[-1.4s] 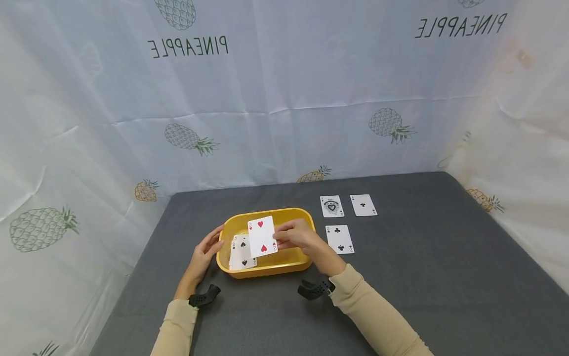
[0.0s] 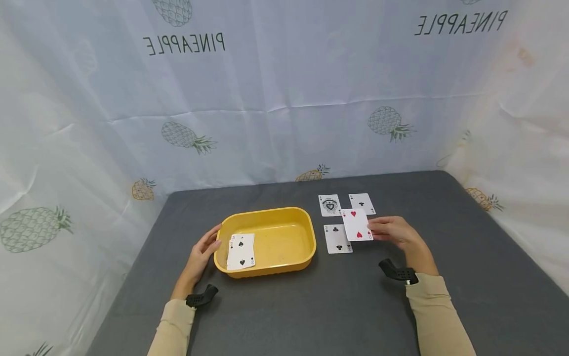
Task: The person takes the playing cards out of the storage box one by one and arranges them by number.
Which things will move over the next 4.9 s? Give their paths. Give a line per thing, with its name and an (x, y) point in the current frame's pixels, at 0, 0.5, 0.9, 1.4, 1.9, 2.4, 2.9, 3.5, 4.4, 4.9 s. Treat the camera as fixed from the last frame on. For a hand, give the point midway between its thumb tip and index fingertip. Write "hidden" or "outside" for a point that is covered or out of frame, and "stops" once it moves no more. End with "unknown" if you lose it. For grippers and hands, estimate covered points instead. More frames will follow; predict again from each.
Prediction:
two of hearts playing card: (357, 224) (376, 230) (377, 232) (375, 235) stops
right hand: (368, 227) (390, 233) (388, 236) (387, 239) (390, 240) (371, 226) (322, 232) (279, 241) (254, 255) (249, 254)

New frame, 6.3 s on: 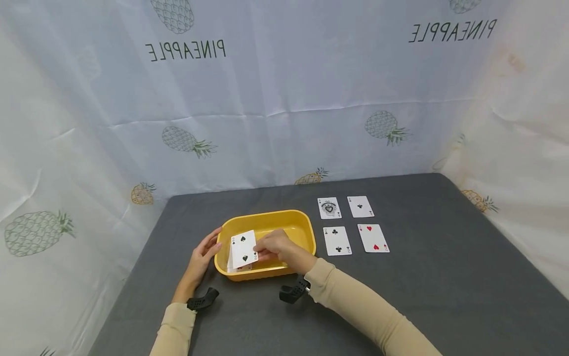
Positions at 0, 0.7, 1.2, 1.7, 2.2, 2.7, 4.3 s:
two of spades playing card: (244, 248) (255, 241) (275, 234) (305, 228) (334, 224) (363, 220) (404, 230)
right hand: (252, 251) (265, 244) (285, 236) (317, 230) (347, 225) (375, 224) (419, 234)

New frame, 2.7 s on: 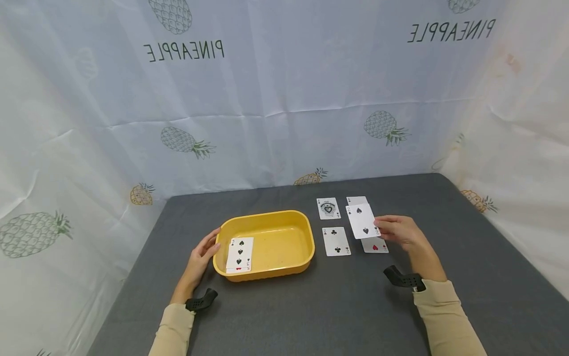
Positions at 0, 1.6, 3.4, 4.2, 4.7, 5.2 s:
two of spades playing card: (363, 221) (404, 231) (407, 237) stops
right hand: (374, 224) (418, 234) (428, 236) (368, 223) (318, 229) (282, 242)

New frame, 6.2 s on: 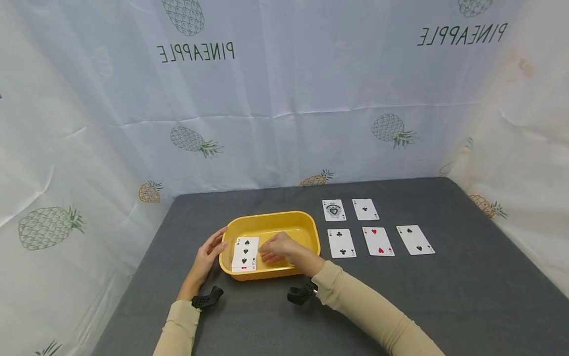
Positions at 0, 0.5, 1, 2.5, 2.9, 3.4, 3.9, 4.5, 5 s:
three of spades playing card: (245, 252) (244, 252) (244, 251) (251, 247) (258, 244) (276, 234) (314, 220) (352, 217) (376, 212)
right hand: (257, 254) (255, 251) (249, 248) (258, 246) (266, 241) (286, 230) (325, 218) (364, 214) (389, 211)

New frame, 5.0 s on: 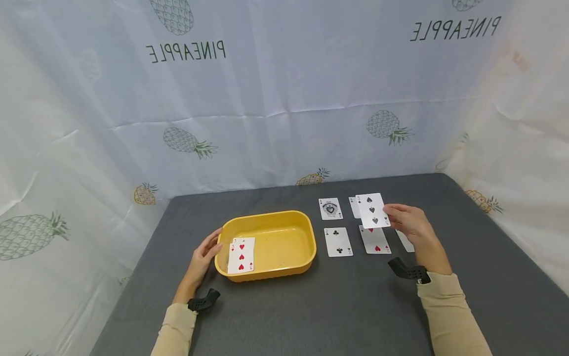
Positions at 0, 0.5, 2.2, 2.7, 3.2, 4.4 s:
three of spades playing card: (373, 211) (401, 210) hidden hidden hidden (348, 288)
right hand: (385, 209) (414, 209) unknown

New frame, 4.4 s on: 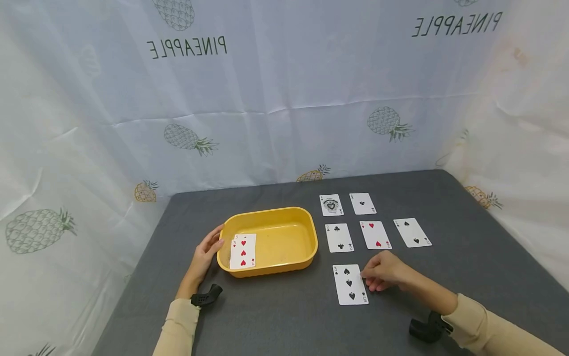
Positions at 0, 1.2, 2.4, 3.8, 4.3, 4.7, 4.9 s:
three of hearts playing card: (243, 252) (243, 252) (242, 251) (257, 240) (290, 239) (321, 243) (334, 244)
right hand: (363, 283) (268, 247) (247, 253) (268, 243) (301, 241) (331, 244) (345, 247)

